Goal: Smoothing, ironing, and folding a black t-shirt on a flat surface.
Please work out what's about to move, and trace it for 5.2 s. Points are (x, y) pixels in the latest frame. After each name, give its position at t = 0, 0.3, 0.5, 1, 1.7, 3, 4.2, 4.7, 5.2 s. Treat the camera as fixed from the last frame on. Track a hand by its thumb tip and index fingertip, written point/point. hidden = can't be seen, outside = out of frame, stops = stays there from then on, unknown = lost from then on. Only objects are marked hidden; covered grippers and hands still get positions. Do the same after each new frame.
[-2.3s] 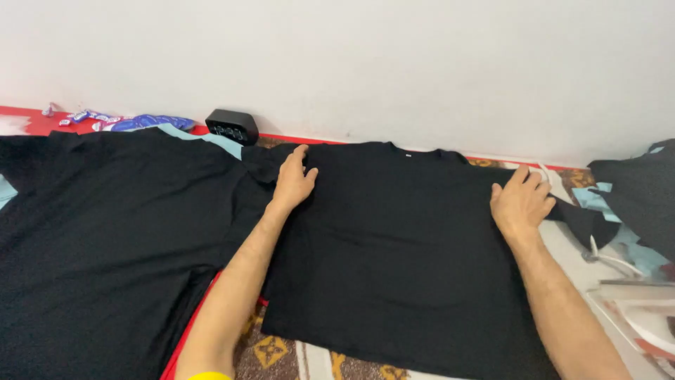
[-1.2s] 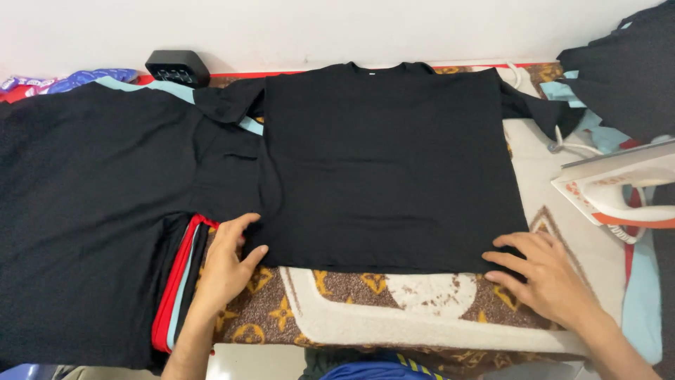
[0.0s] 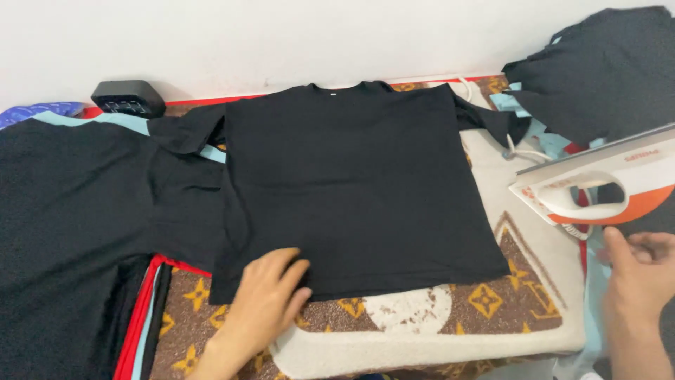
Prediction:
white and orange iron: (596, 188) (600, 176) (568, 133) (414, 161) (424, 133) (473, 161) (462, 213) (425, 195) (388, 193)
left hand: (306, 291)/(306, 264) (393, 311)/(405, 265) (433, 307)/(444, 262) (455, 276)/(453, 280) (486, 286)/(485, 248) (500, 334)/(509, 293) (333, 261)/(325, 222) (338, 264)/(318, 219) (343, 270)/(318, 219)
right hand: (614, 231)/(642, 239) (601, 182)/(601, 191) (584, 133)/(589, 145) (400, 164)/(421, 145) (398, 147)/(431, 132) (425, 171)/(461, 155) (437, 216)/(472, 201) (417, 201)/(448, 187) (398, 206)/(426, 187)

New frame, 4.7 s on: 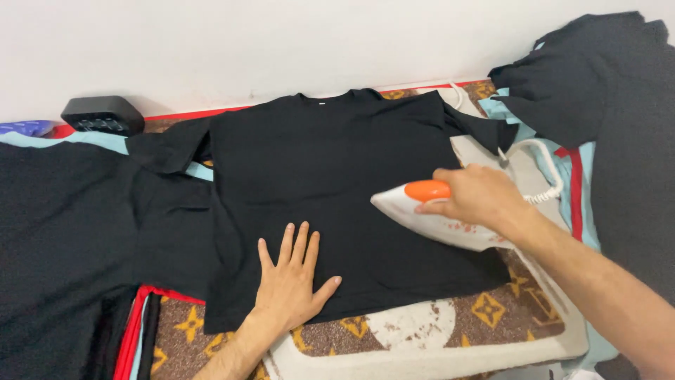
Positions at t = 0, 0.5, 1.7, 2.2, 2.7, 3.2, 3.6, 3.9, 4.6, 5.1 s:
white and orange iron: (441, 215) (422, 217) (329, 190) (292, 176) (270, 170) (282, 202) (287, 193) (287, 218) (278, 240) (280, 261)
left hand: (338, 278)/(316, 232) (344, 283)/(316, 233) (232, 254)/(217, 250) (229, 266)/(216, 254) (225, 278)/(210, 263) (220, 289)/(208, 271) (223, 291)/(211, 275) (226, 293)/(213, 276) (220, 314)/(208, 294) (215, 314)/(207, 298)
right hand: (417, 210)/(447, 194) (398, 216)/(424, 195) (300, 192)/(314, 170) (256, 172)/(277, 149) (234, 164)/(258, 146) (256, 207)/(271, 184) (257, 194)/(272, 170) (261, 225)/(277, 195) (258, 254)/(264, 222) (264, 281)/(267, 245)

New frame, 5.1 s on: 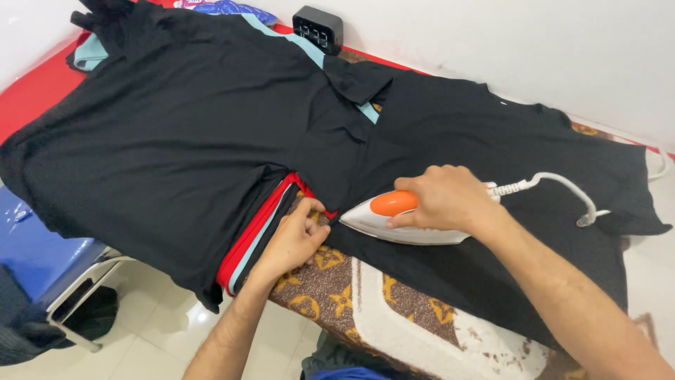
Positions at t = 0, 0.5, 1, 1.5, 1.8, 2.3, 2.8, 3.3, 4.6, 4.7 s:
white and orange iron: (409, 220) (439, 223) (391, 246) (543, 308) (490, 281) (579, 287) (479, 210) (592, 237) (472, 201) (476, 191)
left hand: (325, 230)/(323, 215) (304, 212)/(304, 205) (296, 211)/(297, 207) (348, 239)/(349, 233) (382, 231)/(395, 208) (398, 252)/(393, 208) stops
right hand: (390, 227)/(402, 201) (423, 232)/(428, 205) (377, 251)/(382, 223) (526, 318)/(552, 303) (467, 271)/(498, 260) (554, 263)/(588, 266) (452, 191)/(481, 183) (567, 214)/(601, 223) (445, 180)/(474, 176) (450, 169)/(477, 164)

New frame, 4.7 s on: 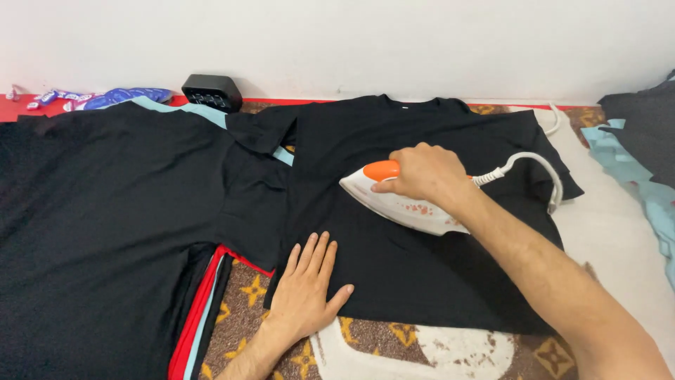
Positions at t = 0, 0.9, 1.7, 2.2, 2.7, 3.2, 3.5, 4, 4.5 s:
black t-shirt: (411, 232) (411, 232) (411, 232) (423, 223) (419, 220) (421, 218) (415, 217) (374, 198) (398, 202)
white and orange iron: (404, 198) (471, 195) (662, 200) outside outside outside stops
left hand: (351, 285)/(335, 242) (433, 285)/(425, 236) (428, 324)/(436, 273) (413, 304)/(425, 303) (432, 289)/(421, 278) (356, 296)/(369, 291) (459, 231)/(444, 221) (445, 174)/(448, 160) (529, 191)/(525, 178)
right hand: (371, 187)/(396, 172) (440, 172)/(469, 171) outside outside outside (582, 268)/(600, 256) (506, 240)/(519, 224) (454, 241)/(448, 236) (587, 127)/(571, 132)

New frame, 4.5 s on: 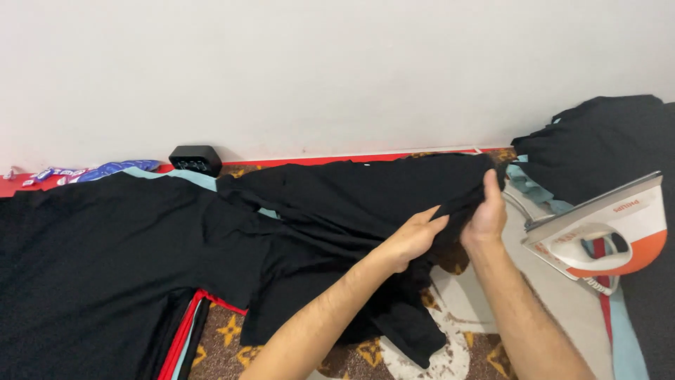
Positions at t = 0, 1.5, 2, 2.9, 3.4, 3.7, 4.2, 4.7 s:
black t-shirt: (353, 232) (330, 243) (330, 256) (338, 254) (337, 254) (344, 225) (360, 224) (352, 230)
left hand: (452, 211)/(454, 204) (338, 162)/(336, 154) (364, 171)/(360, 136) (357, 152)/(372, 147) (361, 151)/(373, 151) (288, 120)/(296, 121) (256, 177)/(240, 181) (284, 143)/(278, 130)
right hand: (487, 160)/(483, 166) (397, 160)/(399, 155) (348, 177)/(353, 149) (366, 172)/(370, 169) (367, 170)/(368, 165) (458, 140)/(468, 144) (481, 139)/(520, 130) (423, 139)/(437, 120)

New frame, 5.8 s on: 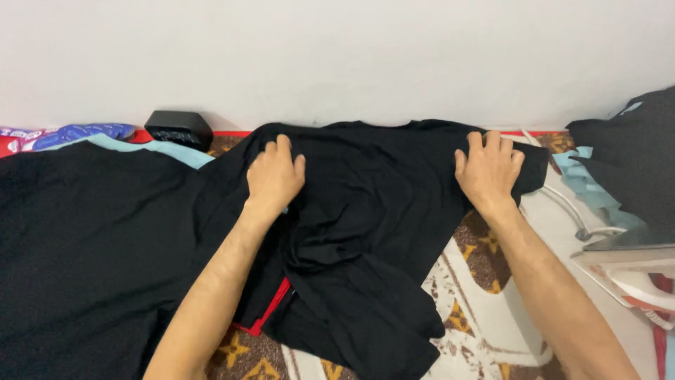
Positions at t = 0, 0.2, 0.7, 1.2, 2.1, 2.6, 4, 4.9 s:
black t-shirt: (369, 227) (370, 233) (377, 231) (378, 244) (391, 253) (399, 242) (395, 229) (400, 239)
left hand: (302, 159)/(287, 150) (307, 245)/(284, 227) (290, 253)/(291, 239) (315, 299)/(276, 252) (251, 193)/(224, 185) (221, 187)/(227, 175) (311, 126)/(303, 122) (353, 132)/(357, 125)
right hand: (461, 154)/(473, 140) (440, 238)/(458, 249) (457, 249)/(461, 251) (454, 285)/(449, 292) (508, 194)/(534, 200) (554, 161)/(557, 158) (467, 135)/(485, 124) (444, 132)/(450, 126)

